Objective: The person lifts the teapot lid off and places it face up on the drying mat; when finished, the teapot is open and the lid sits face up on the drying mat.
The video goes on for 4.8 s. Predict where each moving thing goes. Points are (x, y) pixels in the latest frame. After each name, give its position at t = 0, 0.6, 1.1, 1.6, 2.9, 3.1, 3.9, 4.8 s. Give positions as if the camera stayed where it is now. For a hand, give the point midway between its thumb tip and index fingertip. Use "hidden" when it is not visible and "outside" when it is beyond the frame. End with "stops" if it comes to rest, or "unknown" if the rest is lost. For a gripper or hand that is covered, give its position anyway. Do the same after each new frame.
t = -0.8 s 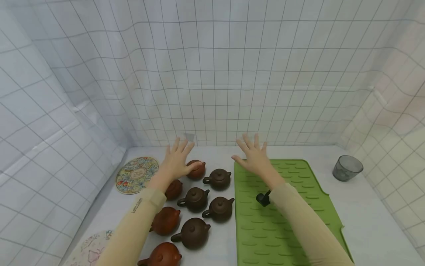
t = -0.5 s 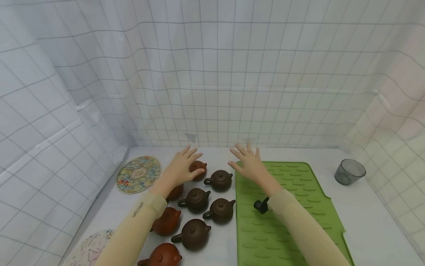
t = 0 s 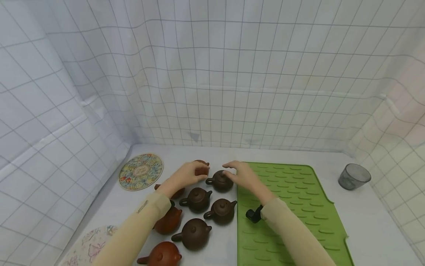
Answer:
small dark brown teapot lid: (222, 177) (222, 176) (222, 177) (246, 164) (263, 178) stops
left hand: (201, 171) (205, 178) (206, 178) (207, 177) (207, 177) (207, 176) (201, 198) (203, 209)
right hand: (216, 169) (213, 173) (212, 174) (241, 159) (260, 171) (261, 171) (233, 178) (211, 205)

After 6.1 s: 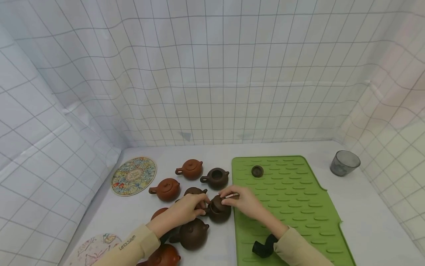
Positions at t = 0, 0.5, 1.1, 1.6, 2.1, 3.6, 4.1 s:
dark brown teapot lid: (218, 202) (254, 183) (262, 187) (262, 191) stops
left hand: (201, 208) (201, 208) (202, 208) (202, 208) (201, 207) (173, 235) (174, 233)
right hand: (213, 200) (248, 179) (258, 181) (258, 185) (258, 183) (178, 230) (181, 231)

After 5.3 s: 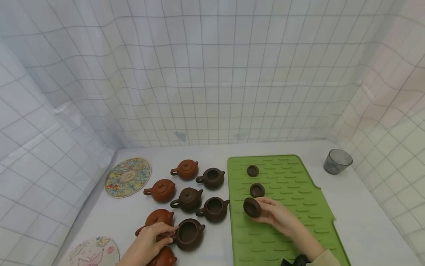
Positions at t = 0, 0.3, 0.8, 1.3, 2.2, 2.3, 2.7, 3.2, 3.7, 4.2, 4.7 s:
large dark brown teapot lid: (252, 208) (261, 207) (265, 214) stops
dark brown teapot lid: (188, 195) (188, 195) (188, 195) (188, 195) (188, 195) (188, 195) (188, 195) (187, 196) (186, 196) (186, 192) (227, 169)
left hand: (170, 236) (170, 236) (170, 235) (169, 235) (164, 208) (167, 201) (171, 192) (172, 198) stops
right hand: (246, 202) (255, 200) (258, 207) (259, 207) (248, 189) (239, 186) (196, 185) (175, 192) (178, 194) (179, 189) (222, 165)

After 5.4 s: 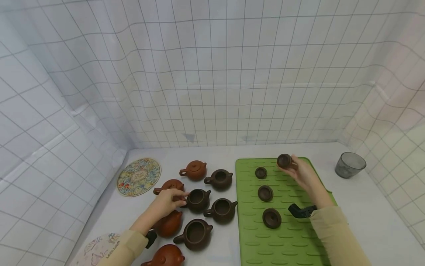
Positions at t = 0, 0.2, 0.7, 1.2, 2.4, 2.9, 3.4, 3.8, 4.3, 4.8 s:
dark brown teapot lid: (284, 161) (284, 168) (280, 174) stops
red clay teapot lid: (168, 220) (168, 220) (168, 220) (168, 220) (168, 220) (166, 219) (164, 219) (164, 219) (165, 212) (228, 188)
left hand: (181, 198) (181, 198) (181, 198) (180, 199) (151, 217) (149, 222) stops
right hand: (280, 155) (280, 161) (276, 166) (277, 165) (188, 194) (153, 216) (154, 219) (155, 218) (160, 205) (224, 184)

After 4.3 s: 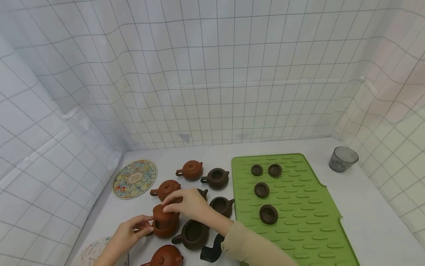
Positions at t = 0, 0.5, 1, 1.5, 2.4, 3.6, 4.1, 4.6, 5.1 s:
red clay teapot lid: (163, 213) (225, 186) (280, 179) (283, 187) stops
large red clay teapot lid: (164, 258) (164, 258) (164, 258) (164, 258) (164, 258) (164, 258) (162, 258) (162, 257) (195, 234)
left hand: (147, 223) (148, 223) (148, 223) (148, 223) (149, 223) (147, 259) stops
right hand: (157, 206) (220, 182) (275, 175) (280, 180) (282, 178) (161, 246) (151, 263) (152, 259) (189, 228)

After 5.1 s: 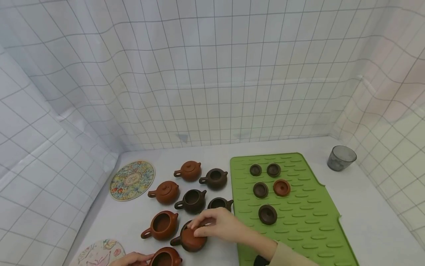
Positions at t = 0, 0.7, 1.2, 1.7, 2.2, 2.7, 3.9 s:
large red clay teapot lid: (193, 236) (288, 201) (291, 211) stops
left hand: (143, 263) (145, 263) (144, 264) (145, 264) (145, 259) (144, 208) (153, 189)
right hand: (187, 231) (283, 195) (286, 201) (285, 202) (286, 199) (262, 177) (156, 185)

